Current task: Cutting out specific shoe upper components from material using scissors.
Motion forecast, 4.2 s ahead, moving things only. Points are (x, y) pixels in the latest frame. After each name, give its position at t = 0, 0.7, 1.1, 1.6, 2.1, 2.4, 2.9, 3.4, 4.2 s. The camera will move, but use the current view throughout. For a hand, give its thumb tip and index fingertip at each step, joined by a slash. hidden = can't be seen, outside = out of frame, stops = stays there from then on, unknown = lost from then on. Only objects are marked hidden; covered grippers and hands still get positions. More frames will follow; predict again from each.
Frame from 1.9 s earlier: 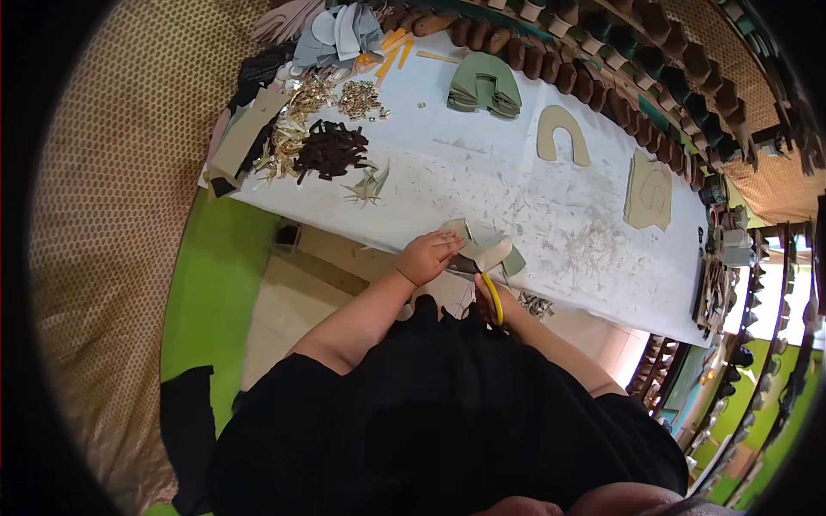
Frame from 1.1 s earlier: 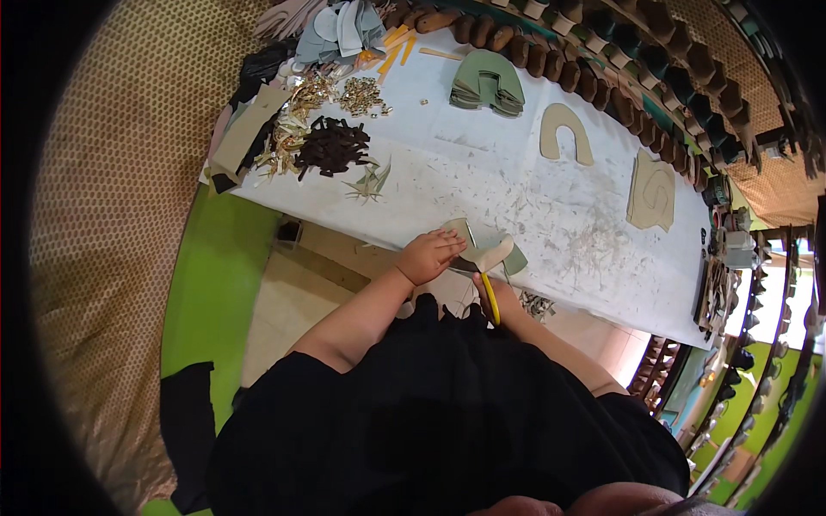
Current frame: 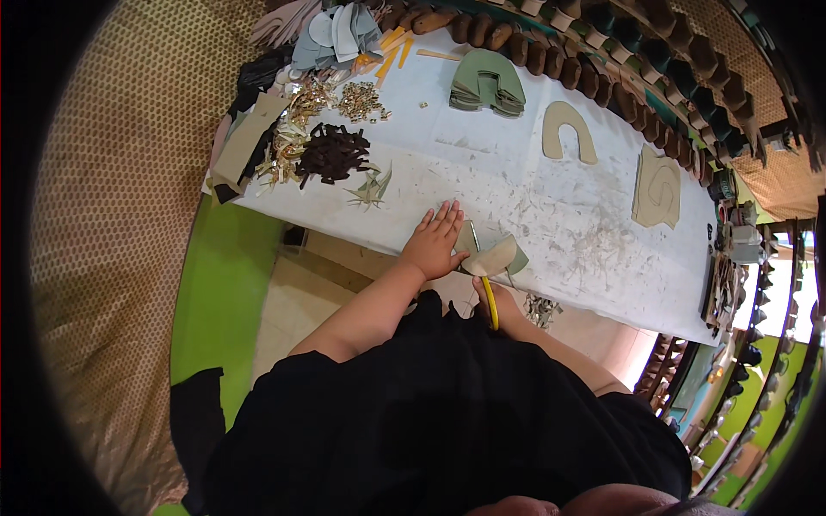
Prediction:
scissors with yellow and red handles: (484, 279) (487, 276) (484, 277) (486, 276) (488, 275) (490, 273) (484, 272) (488, 266) (543, 280)
right hand: (473, 279)/(480, 301) (476, 273)/(481, 298) (468, 273)/(480, 297) (472, 278)/(475, 296) (483, 274)/(470, 294) (483, 272)/(477, 295) (475, 271)/(480, 298) (478, 263)/(486, 289) (533, 279)/(540, 306)

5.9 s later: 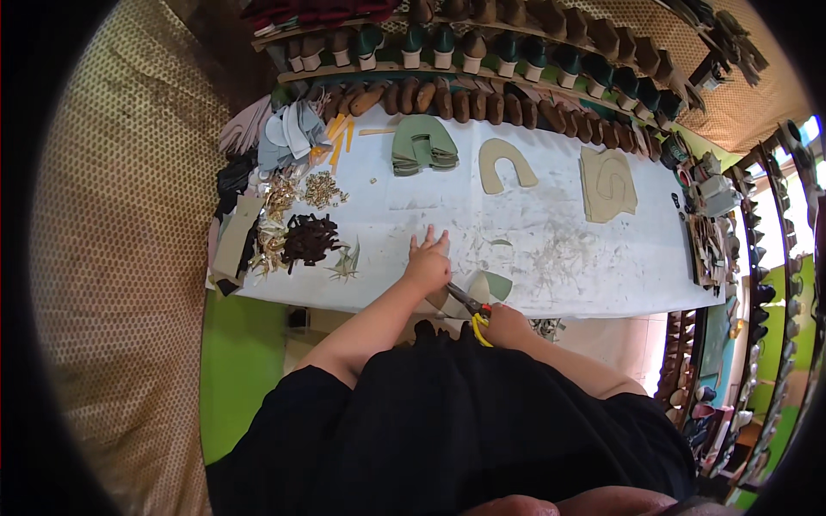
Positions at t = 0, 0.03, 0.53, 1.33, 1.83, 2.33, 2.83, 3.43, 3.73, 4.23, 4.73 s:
scissors with yellow and red handles: (474, 308) (474, 308) (456, 296) (465, 290) (479, 285) (487, 296) (456, 289) (464, 285) stops
green and beige shoe upper piece: (472, 292) (472, 291) (470, 285) (452, 299) (462, 302) (463, 300) (447, 297) (449, 285) stops
left hand: (446, 278)/(445, 272) (445, 277)/(445, 271) (436, 273)/(436, 268) (421, 288)/(418, 268) (440, 278)/(436, 274) (437, 264)/(434, 262) (435, 263)/(432, 254) (432, 257)/(422, 244) (431, 256)/(422, 254) (434, 256)/(422, 266) unknown
right hand: (473, 322)/(497, 316) (473, 322)/(496, 315) (454, 310)/(476, 304) (457, 301)/(480, 305) (471, 295)/(493, 306) (483, 307)/(505, 308) (449, 299)/(469, 300) (460, 287)/(465, 305) stops

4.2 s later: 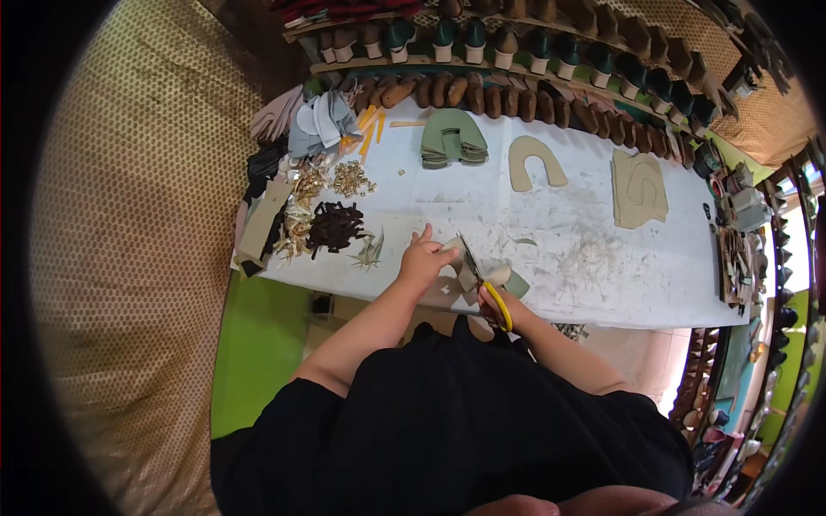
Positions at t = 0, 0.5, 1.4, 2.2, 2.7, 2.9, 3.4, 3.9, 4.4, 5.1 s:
scissors with yellow and red handles: (483, 283) (484, 280) (485, 282) (499, 261) (518, 238) (544, 237) (586, 266) (593, 279) stops
green and beige shoe upper piece: (471, 281) (471, 281) (471, 280) (479, 262) (468, 270) (458, 267) stops
right hand: (479, 287)/(482, 304) (480, 287)/(483, 303) (477, 290)/(487, 301) (493, 274)/(504, 282) (512, 251)/(525, 257) (542, 249)/(560, 246) (585, 279)/(598, 272) (601, 273)/(633, 246) (638, 308)/(690, 286) unknown

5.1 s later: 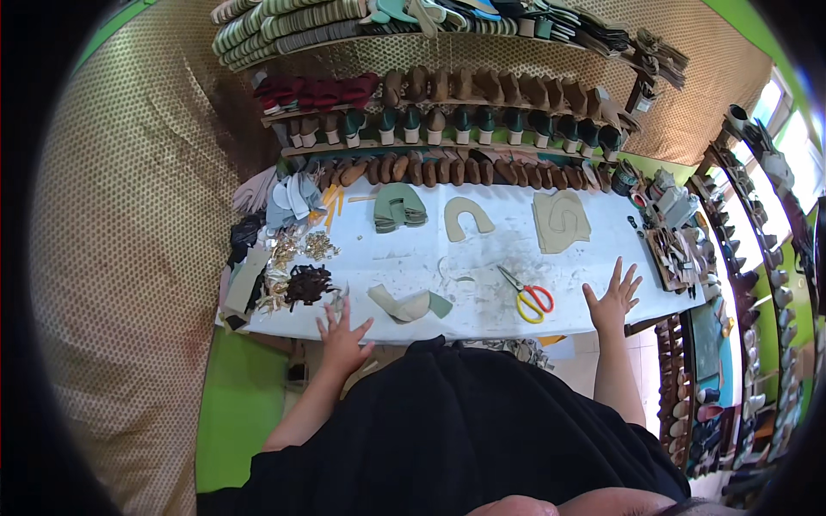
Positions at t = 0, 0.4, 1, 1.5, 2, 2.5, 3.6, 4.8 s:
green and beige shoe upper piece: (409, 306) (413, 306) (366, 299) (331, 355) (288, 403) (311, 358) (449, 269) (441, 239)
small green offcut strip: (465, 279) (465, 279) (465, 279) (443, 274) (394, 270) hidden hidden hidden
left hand: (373, 345)/(369, 321) (400, 318)/(400, 306) (355, 318)/(348, 313) (332, 372)/(326, 372) (296, 416)/(289, 418) (315, 369)/(308, 363) (450, 254)/(454, 250) (409, 237)/(412, 231)

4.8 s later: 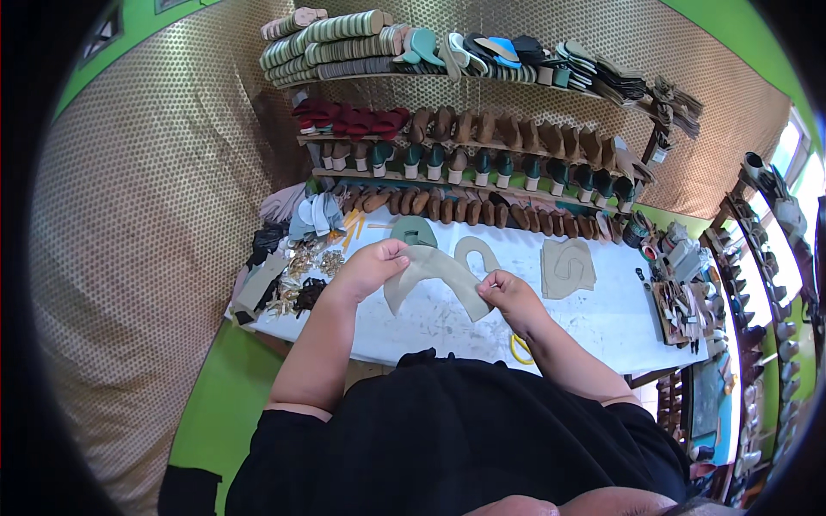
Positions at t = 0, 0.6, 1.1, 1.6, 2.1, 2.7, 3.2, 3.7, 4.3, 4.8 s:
green and beige shoe upper piece: (436, 267) (455, 304) (454, 281) (470, 252) (466, 248) (469, 295) (485, 290) (476, 265) (467, 247) (465, 241)
left hand: (409, 262)/(414, 258) (455, 310)/(457, 249) (445, 305)/(442, 276) (433, 288)/(440, 293) (426, 291)/(430, 283) (458, 299)/(452, 295) (461, 300)/(457, 290) (418, 335)/(396, 310) (411, 335)/(396, 313) unknown
right hand: (477, 289)/(483, 292) (467, 303)/(468, 281) (474, 275)/(476, 272) (488, 237)/(490, 236) (493, 239)/(492, 237) (480, 302)/(478, 291) (499, 302)/(497, 297) (480, 278)/(478, 273) (481, 248)/(484, 246) (474, 250)/(480, 237)

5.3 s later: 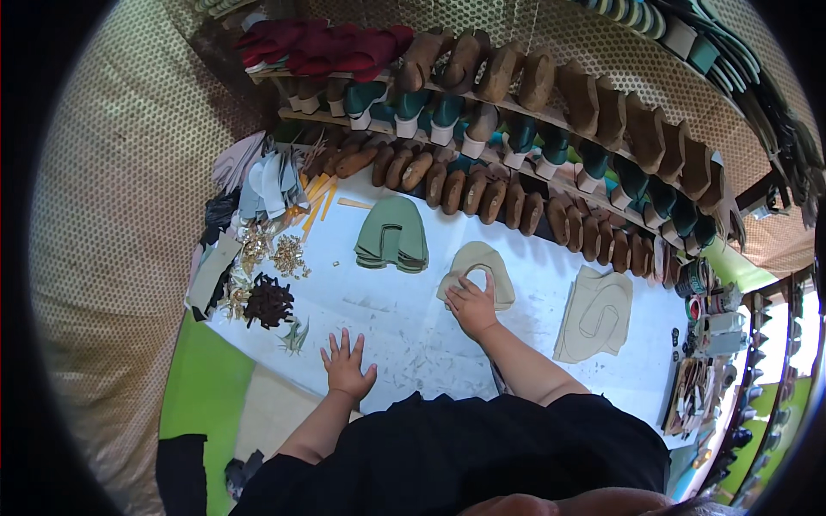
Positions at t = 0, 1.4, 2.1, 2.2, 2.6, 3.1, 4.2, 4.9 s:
right hand: (449, 304)/(450, 291) (456, 297)/(455, 291) (445, 279)/(455, 249) (450, 271)/(460, 242) (440, 301)/(448, 266) (451, 277)/(462, 247) (422, 257)/(421, 254) (420, 240)/(423, 239)

